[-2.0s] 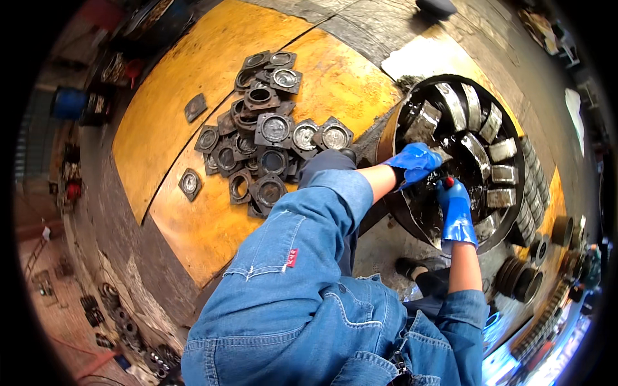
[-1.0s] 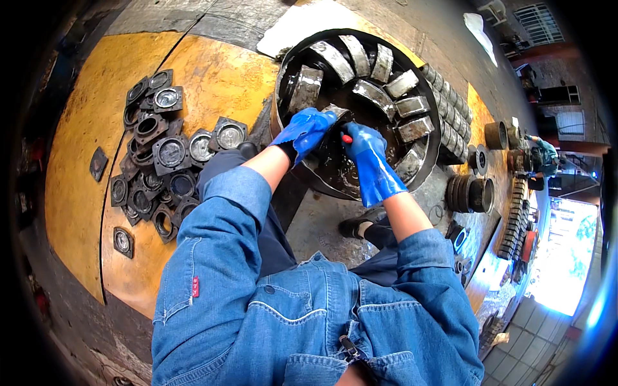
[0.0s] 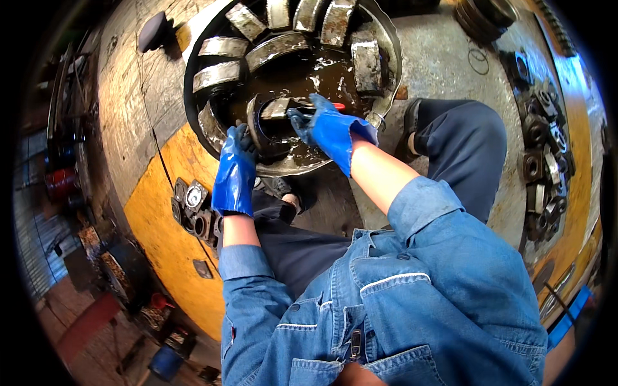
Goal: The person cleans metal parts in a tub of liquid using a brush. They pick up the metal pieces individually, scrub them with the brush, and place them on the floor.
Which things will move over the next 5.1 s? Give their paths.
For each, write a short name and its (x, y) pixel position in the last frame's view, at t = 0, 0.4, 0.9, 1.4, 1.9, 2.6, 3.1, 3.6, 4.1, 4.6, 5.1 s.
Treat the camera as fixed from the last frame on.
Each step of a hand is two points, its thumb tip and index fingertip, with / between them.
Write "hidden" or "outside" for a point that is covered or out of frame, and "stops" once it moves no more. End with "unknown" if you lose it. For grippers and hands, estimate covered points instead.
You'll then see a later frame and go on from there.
brush with red-tipped black handle: (307, 108) (296, 105) (253, 132) (286, 123) (283, 105) (283, 109) (285, 99) (283, 121) (275, 110) (295, 102) (289, 98)
left hand: (230, 127)/(247, 123) (228, 128)/(243, 128) (229, 127)/(249, 124) (235, 123)/(253, 121) (237, 127)/(253, 125) (235, 125)/(250, 124) (247, 130)/(256, 121) (243, 124)/(255, 118) (252, 133)/(255, 122) stops
right hand: (316, 94)/(303, 102) (297, 94)/(288, 97) (278, 118)/(279, 115) (281, 136)/(280, 128) (282, 115)/(286, 117) (304, 92)/(297, 95) (288, 106)/(282, 108) (296, 137)/(292, 130) (282, 119)/(286, 117) (310, 86)/(297, 93) (288, 102)/(285, 107)

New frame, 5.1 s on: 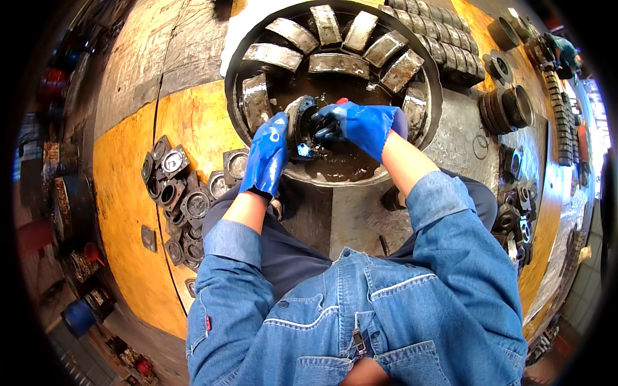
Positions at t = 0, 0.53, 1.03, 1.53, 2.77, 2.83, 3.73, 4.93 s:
brush with red-tipped black handle: (326, 113) (312, 127) (309, 127) (331, 117) (321, 137) (322, 137) (331, 119) (326, 118)
left hand: (280, 133)/(291, 115) (283, 119)/(288, 115) (282, 116)/(292, 120) (284, 115)/(292, 118) (291, 114)/(304, 106) (289, 114)/(303, 106) (286, 117)/(296, 116) (286, 115)/(299, 113)
right hand: (324, 116)/(317, 119) (324, 149)/(312, 136) (312, 133)/(308, 130) (346, 112)/(330, 113) (319, 141)/(318, 128) (317, 139)/(319, 128) (327, 109)/(317, 114) (313, 122)/(307, 125)

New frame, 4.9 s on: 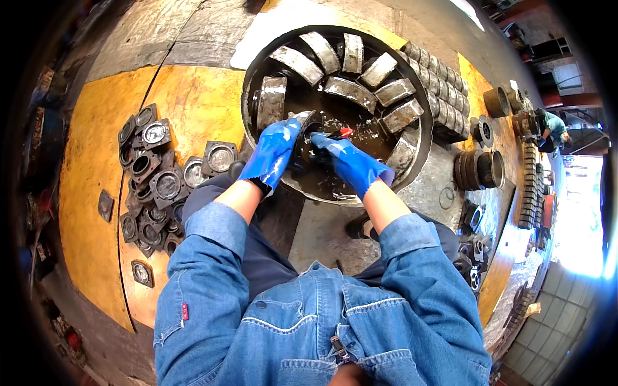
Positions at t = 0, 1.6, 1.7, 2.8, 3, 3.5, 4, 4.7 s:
brush with red-tipped black handle: (330, 136) (356, 138) (363, 134) (374, 145) (364, 143) (365, 139) (366, 140) (353, 115)
curved metal block with round socket: (305, 133) (313, 127) (314, 127) (328, 143) (324, 146) (314, 151) (318, 152) (325, 149)
left hand: (299, 121)/(308, 123) (325, 139)/(301, 137) (325, 140)/(300, 136) (317, 162)/(312, 135) (318, 165)/(311, 134) (314, 119)/(311, 116) (295, 96)/(308, 104) (319, 86)/(331, 98)
right hand: (318, 136)/(310, 137) (349, 135)/(352, 129) (353, 133)/(355, 129) (379, 138)/(368, 136) (364, 140)/(354, 140) (363, 133)/(354, 135) (356, 135)/(351, 140) (358, 113)/(353, 114)

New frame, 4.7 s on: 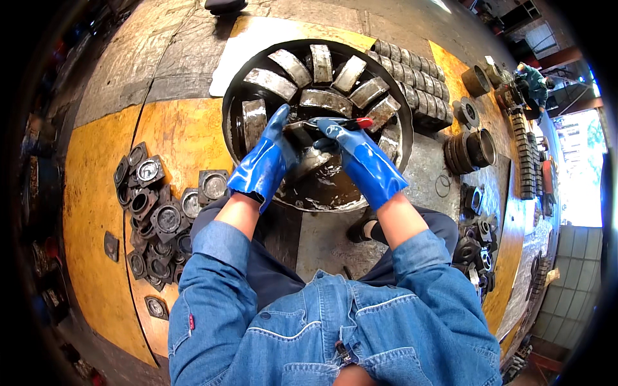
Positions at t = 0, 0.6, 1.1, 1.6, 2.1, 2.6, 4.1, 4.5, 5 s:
brush with red-tipped black handle: (328, 124) (314, 123) (331, 138) (350, 133) (335, 133) (338, 128) (351, 135) (337, 130) (342, 140)
curved metal block with round socket: (309, 162) (301, 165) (299, 162) (304, 154) (311, 156) (313, 159) (293, 146) (287, 146) (287, 153)
left hand: (290, 103)/(305, 112) (324, 162)/(332, 173) (313, 179)/(321, 164) (315, 159)/(320, 162) (322, 169)/(311, 171) (322, 179)/(302, 168) (300, 157)/(298, 151) (297, 159)/(289, 152) (285, 141)/(284, 142)
right hand: (331, 122)/(328, 124) (299, 128)/(299, 126) (315, 140)/(314, 143) (355, 133)/(341, 129) (333, 132)/(322, 133) (336, 135)/(325, 131) (336, 132)/(328, 135) (328, 129)/(323, 131) (333, 138)/(332, 143)

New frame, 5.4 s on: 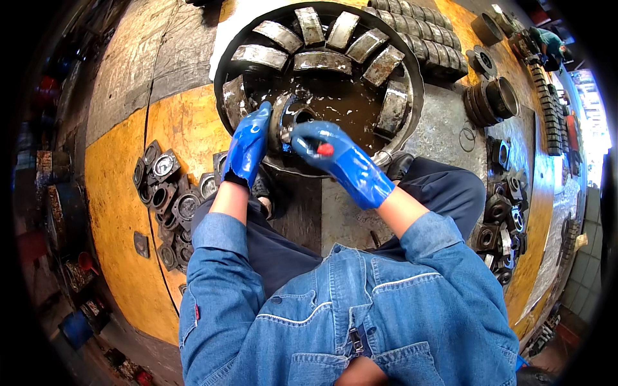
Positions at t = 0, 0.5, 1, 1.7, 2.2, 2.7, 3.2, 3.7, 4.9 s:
brush with red-tipped black handle: (311, 145) (323, 134) (329, 119) (323, 117) (317, 129) (322, 104) (350, 115) (339, 123) (318, 102)
left hand: (268, 112)/(272, 108) (282, 115)/(273, 109) (283, 116)/(270, 109) (282, 116)/(270, 109) (282, 115)/(272, 108) (277, 114)/(277, 113) (279, 113)/(280, 111) (276, 112)/(281, 111) (276, 105)/(286, 107)
right hand: (298, 140)/(295, 136) (322, 134)/(311, 129) (319, 123)/(324, 128) (317, 122)/(320, 126) (317, 133)/(303, 127) (314, 112)/(309, 108) (340, 115)/(337, 122) (329, 124)/(331, 129) (303, 102)/(305, 100)

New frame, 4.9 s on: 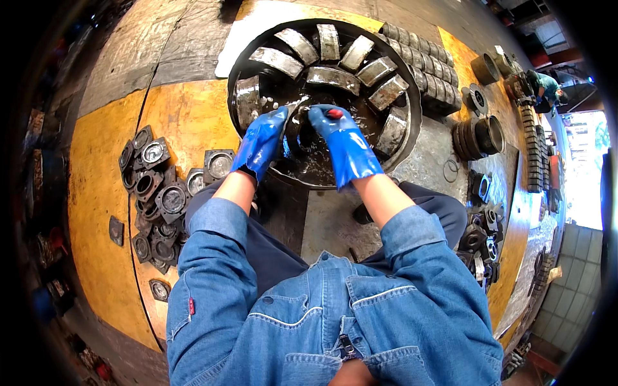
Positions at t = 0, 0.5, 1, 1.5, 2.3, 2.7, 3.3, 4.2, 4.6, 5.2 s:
brush with red-tipped black handle: (324, 115) (316, 172) (357, 139) (349, 134) (323, 157) (338, 120) (338, 127) (355, 109) (352, 105) (325, 114)
curved metal block with round socket: (295, 125) (298, 131) (307, 122) (326, 129) (297, 139) (301, 140) (310, 135) (301, 130) (297, 132) (291, 136)
left hand: (286, 110)/(293, 114) (286, 115)/(287, 114) (319, 122)/(289, 109) (343, 129)/(330, 125) (294, 165)/(281, 135) (295, 164)/(285, 130) (310, 148)/(297, 123) (297, 159)/(277, 137) (295, 160)/(276, 141) (291, 163)/(274, 142)
right hand: (312, 112)/(312, 112) (311, 171)/(307, 165) (346, 140)/(344, 139) (337, 126)/(337, 122) (316, 152)/(312, 142) (329, 118)/(327, 117) (334, 127)/(328, 128) (351, 106)/(347, 115) (346, 109)/(341, 117) (327, 112)/(327, 114)

